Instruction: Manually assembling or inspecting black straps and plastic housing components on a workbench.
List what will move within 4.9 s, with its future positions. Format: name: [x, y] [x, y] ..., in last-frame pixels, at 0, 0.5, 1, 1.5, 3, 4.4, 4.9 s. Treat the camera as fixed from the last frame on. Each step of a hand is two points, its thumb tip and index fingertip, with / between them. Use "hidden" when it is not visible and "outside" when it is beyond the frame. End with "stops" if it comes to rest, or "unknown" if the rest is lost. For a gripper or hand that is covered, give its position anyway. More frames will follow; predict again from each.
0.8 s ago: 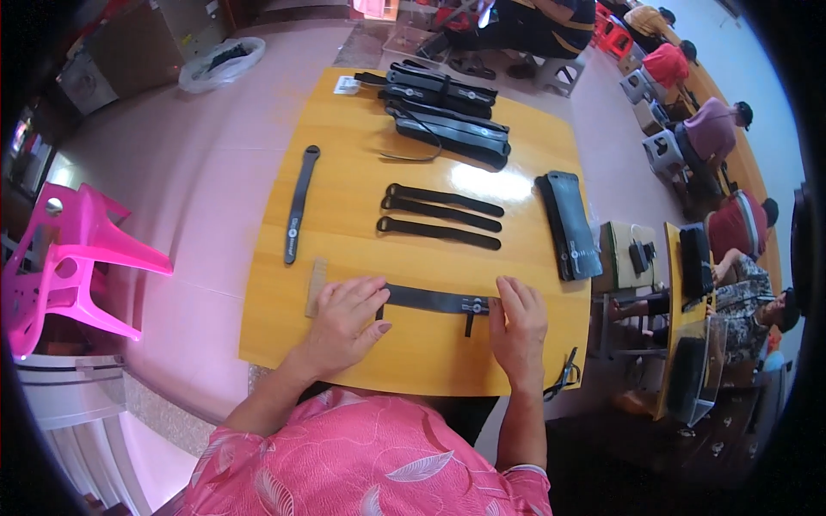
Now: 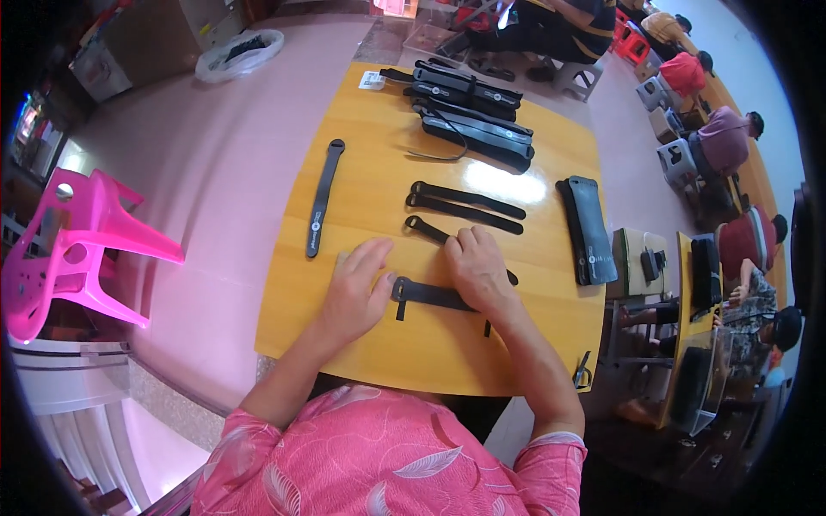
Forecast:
black strap with buckle: [457, 246] [436, 282] [458, 338] [458, 312] stops
left hand: [389, 277]/[388, 244] [403, 283]/[410, 278] [402, 329]/[398, 326] [395, 307]/[397, 303] [387, 299]/[383, 300] [378, 311]/[378, 301] [417, 342]/[416, 298]
right hand: [458, 260]/[457, 251] [470, 311]/[470, 296] [515, 360]/[512, 346] [520, 323]/[522, 313] [515, 318]/[517, 314] [520, 316]/[527, 309] [478, 347]/[495, 314]

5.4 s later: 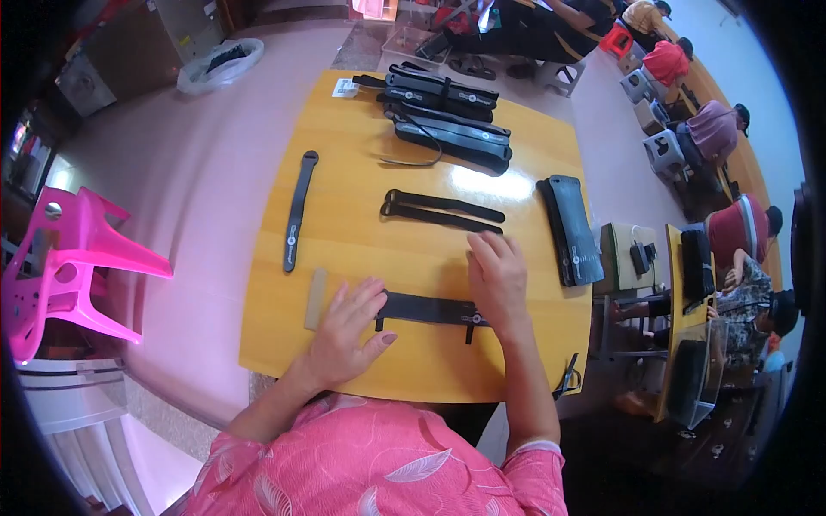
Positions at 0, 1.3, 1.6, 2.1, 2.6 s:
black strap with buckle: [441, 218] [420, 290] [421, 318] [423, 371] [433, 334]
black strap with buckle: [445, 203] [453, 259] [455, 245] [459, 251] [459, 251]
left hand: [390, 339]/[381, 300] [406, 260]/[393, 248] [412, 243]/[402, 225] [407, 360]/[412, 342] [368, 326]/[370, 322]
right hand: [477, 257]/[475, 241] [445, 317]/[447, 302] [442, 339]/[445, 332] [447, 387]/[446, 380] [501, 343]/[494, 341]

